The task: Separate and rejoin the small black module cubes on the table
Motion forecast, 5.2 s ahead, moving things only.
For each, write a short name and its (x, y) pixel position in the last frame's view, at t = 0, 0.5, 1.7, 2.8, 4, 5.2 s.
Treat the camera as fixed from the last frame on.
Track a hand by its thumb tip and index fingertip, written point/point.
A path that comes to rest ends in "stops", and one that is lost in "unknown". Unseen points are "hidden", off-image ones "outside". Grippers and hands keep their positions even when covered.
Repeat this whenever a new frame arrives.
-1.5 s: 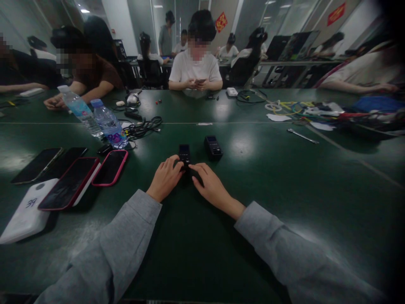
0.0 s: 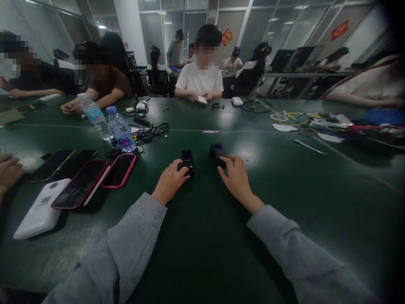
black module casing: (188, 163) (186, 163) (183, 162) (174, 160) (174, 159) (178, 158)
black module casing: (218, 155) (219, 156) (239, 160) (216, 162) (214, 159) (214, 159)
left hand: (187, 176)/(187, 171) (186, 176)/(185, 171) (190, 173)/(184, 156) (179, 170)/(173, 154) (178, 163)/(175, 156) (184, 169)/(182, 158)
right hand: (221, 167)/(222, 158) (220, 168)/(220, 161) (238, 166)/(246, 163) (213, 170)/(219, 160) (236, 164)/(237, 154) (234, 165)/(239, 152)

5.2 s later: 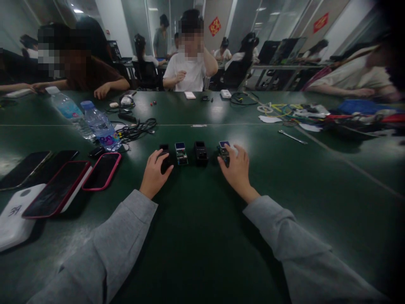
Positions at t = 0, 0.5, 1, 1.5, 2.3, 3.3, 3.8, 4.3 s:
circuit board module with screen: (225, 152) (219, 152) (220, 153) (220, 152) (220, 153) (243, 160) hidden hidden
left hand: (171, 166)/(169, 155) (168, 167)/(170, 155) (169, 167)/(171, 155) (173, 166)/(172, 164) (182, 179)/(178, 178) (183, 181)/(172, 184) stops
right hand: (221, 158)/(225, 145) (220, 162)/(221, 148) (221, 162)/(223, 149) (221, 161)/(223, 150) (220, 161)/(224, 150) (241, 165)/(247, 154) unknown

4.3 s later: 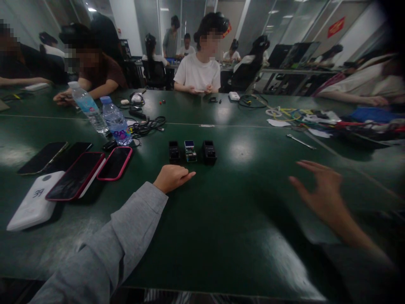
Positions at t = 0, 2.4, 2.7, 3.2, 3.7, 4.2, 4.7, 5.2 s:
black module casing: (209, 152) hidden (231, 159) (222, 149) stops
left hand: (193, 175)/(182, 179) (193, 175)/(181, 179) (193, 175)/(182, 179) (192, 173)/(182, 178) (191, 172)/(181, 177) (181, 158)/(178, 160) (174, 157)/(178, 155) (177, 159)/(180, 155)

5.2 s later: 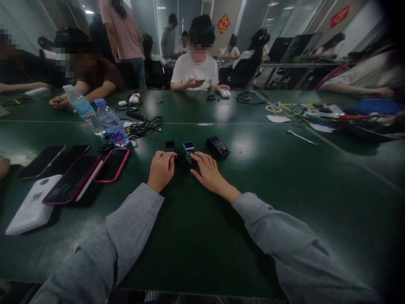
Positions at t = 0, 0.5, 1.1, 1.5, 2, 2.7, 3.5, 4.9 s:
circuit board module with screen: (190, 152) (191, 152) (190, 152) (190, 151) (190, 152) (191, 152) (189, 151) (259, 188)
left hand: (173, 159)/(176, 155) (177, 165)/(178, 156) (178, 165)/(179, 155) (178, 165)/(179, 155) (179, 165)/(179, 154) (180, 165)/(180, 154) (178, 164)/(180, 154) (180, 166)/(185, 160)
right hand: (193, 169)/(192, 155) (194, 169)/(192, 155) (194, 170)/(192, 155) (194, 169)/(192, 155) (194, 170)/(192, 155) (194, 170)/(192, 155) (194, 170)/(192, 155) (262, 197)/(268, 177)

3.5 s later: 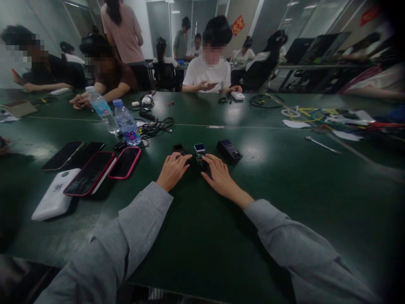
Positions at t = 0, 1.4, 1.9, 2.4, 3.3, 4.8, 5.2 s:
black module casing: (179, 152) (184, 155) (185, 158) (187, 162) (239, 198) hidden (193, 164)
circuit board module with screen: (201, 154) (274, 196) (324, 213) outside hidden hidden hidden
left hand: (188, 166)/(191, 156) (191, 168)/(195, 162) (194, 172)/(198, 167) (174, 158)/(175, 148) (180, 163)/(187, 159) (182, 165)/(190, 165) (188, 161)/(189, 153)
right hand: (204, 172)/(203, 158) (277, 206)/(284, 185) unknown

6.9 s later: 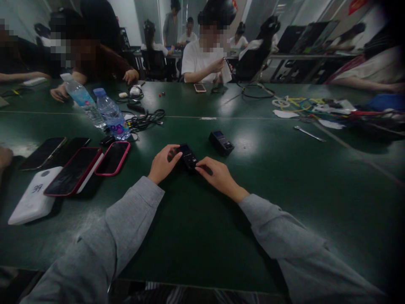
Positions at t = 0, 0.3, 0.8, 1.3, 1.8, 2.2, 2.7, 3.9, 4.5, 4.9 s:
black module casing: (188, 157) (188, 157) (188, 157) (187, 152) (184, 147) stops
left hand: (180, 154)/(179, 147) (181, 155)/(179, 146) (183, 156)/(181, 147) (188, 165)/(192, 155) (182, 158)/(186, 153) (182, 160)/(187, 153) (185, 163)/(192, 152) (183, 161)/(185, 153) stops
right hand: (197, 170)/(197, 167) (198, 169)/(198, 169) (197, 170)/(196, 167) (200, 168)/(193, 161) (216, 154)/(221, 141) (221, 153)/(223, 142) (219, 154)/(221, 144) stops

